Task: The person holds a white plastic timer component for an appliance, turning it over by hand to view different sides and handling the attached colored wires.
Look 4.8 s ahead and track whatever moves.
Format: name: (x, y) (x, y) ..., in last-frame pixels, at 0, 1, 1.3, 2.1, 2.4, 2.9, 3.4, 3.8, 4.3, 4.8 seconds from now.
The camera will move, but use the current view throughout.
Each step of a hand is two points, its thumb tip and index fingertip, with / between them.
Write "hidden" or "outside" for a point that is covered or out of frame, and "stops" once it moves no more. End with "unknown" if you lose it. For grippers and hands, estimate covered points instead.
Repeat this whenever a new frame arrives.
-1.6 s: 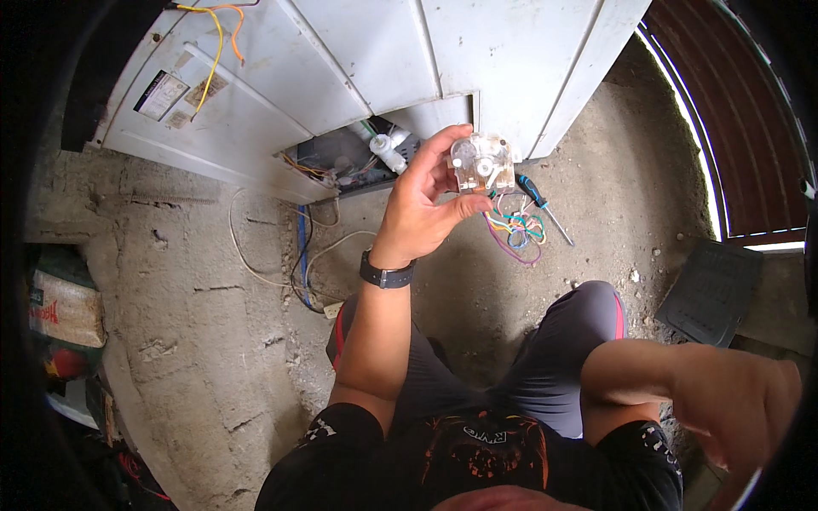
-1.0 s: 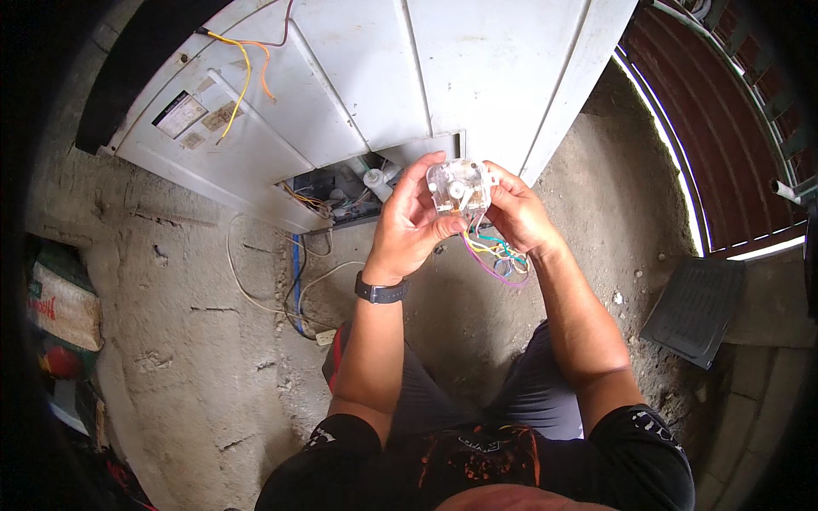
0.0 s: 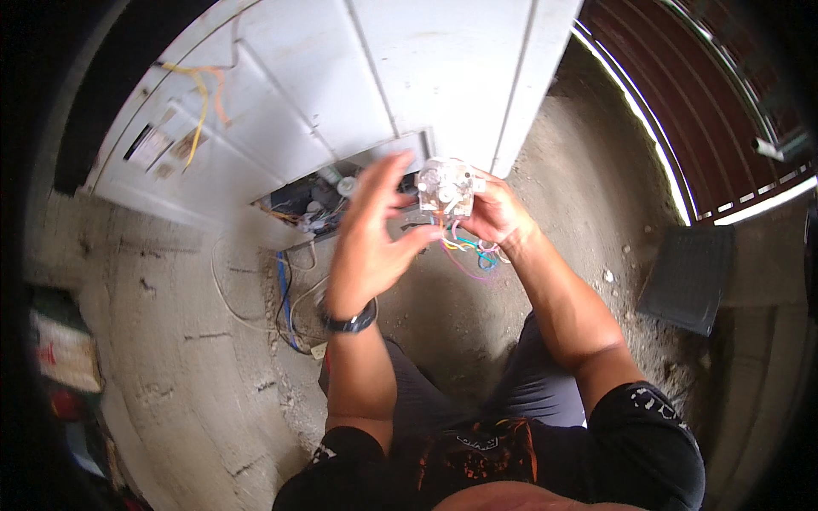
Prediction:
left hand: (438, 231)/(407, 160) (463, 222)/(421, 150) (474, 221)/(420, 147) (456, 219)/(416, 148) (457, 219)/(419, 146) (466, 218)/(417, 147) (467, 218)/(423, 149) (467, 220)/(425, 150) (469, 220)/(422, 149) (479, 219)/(426, 150)

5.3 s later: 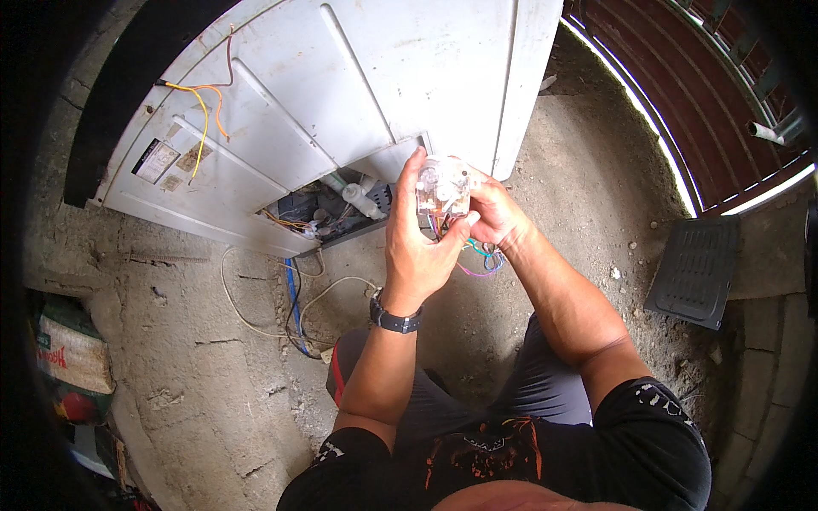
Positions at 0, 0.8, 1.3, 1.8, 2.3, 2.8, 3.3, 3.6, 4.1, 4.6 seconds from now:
translucent white plastic timer with colored wires: (444, 185) (443, 188) (444, 188) (445, 186) (445, 187) (444, 188) (444, 182) (492, 154) (454, 172) (448, 192)
right hand: (463, 178)/(439, 162) (464, 176)/(432, 163) (466, 177)/(432, 165) (463, 176)/(435, 162) (463, 176)/(433, 164) (462, 178)/(433, 163) (467, 171)/(436, 164) (512, 157)/(488, 146) (474, 172)/(451, 161) (461, 180)/(436, 170)

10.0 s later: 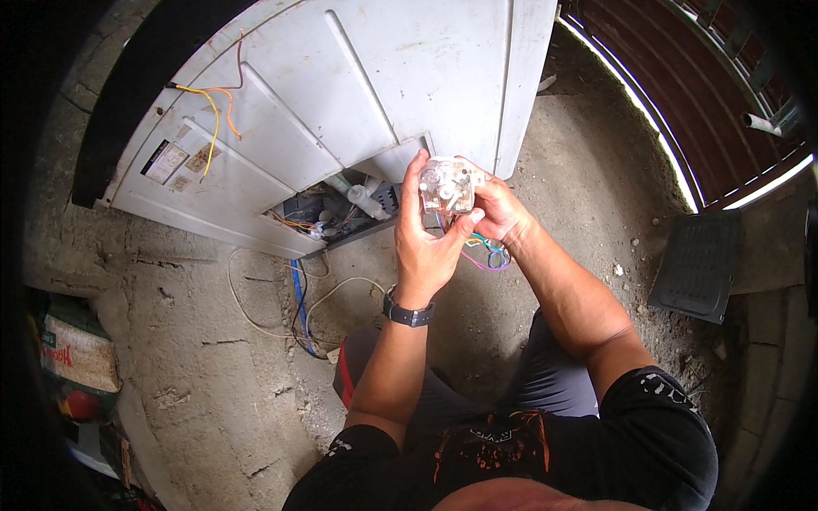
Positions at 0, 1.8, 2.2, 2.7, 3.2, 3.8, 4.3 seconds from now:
right hand: (463, 175)/(447, 167) (466, 175)/(449, 167) (461, 179)/(442, 168) (451, 187)/(434, 176) stops

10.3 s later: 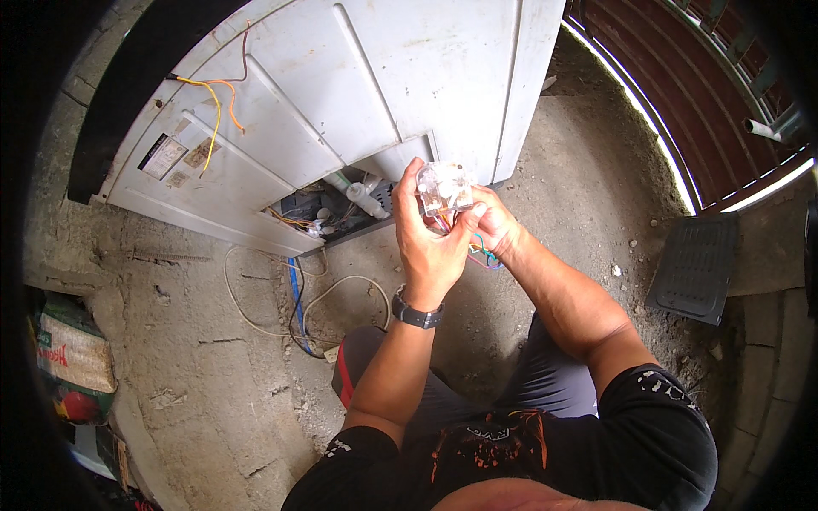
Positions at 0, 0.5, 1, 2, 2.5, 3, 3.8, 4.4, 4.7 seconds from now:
left hand: (476, 208)/(417, 164) (479, 208)/(419, 163) (480, 208)/(419, 163) (479, 210)/(420, 163) (477, 210)/(424, 160) stops

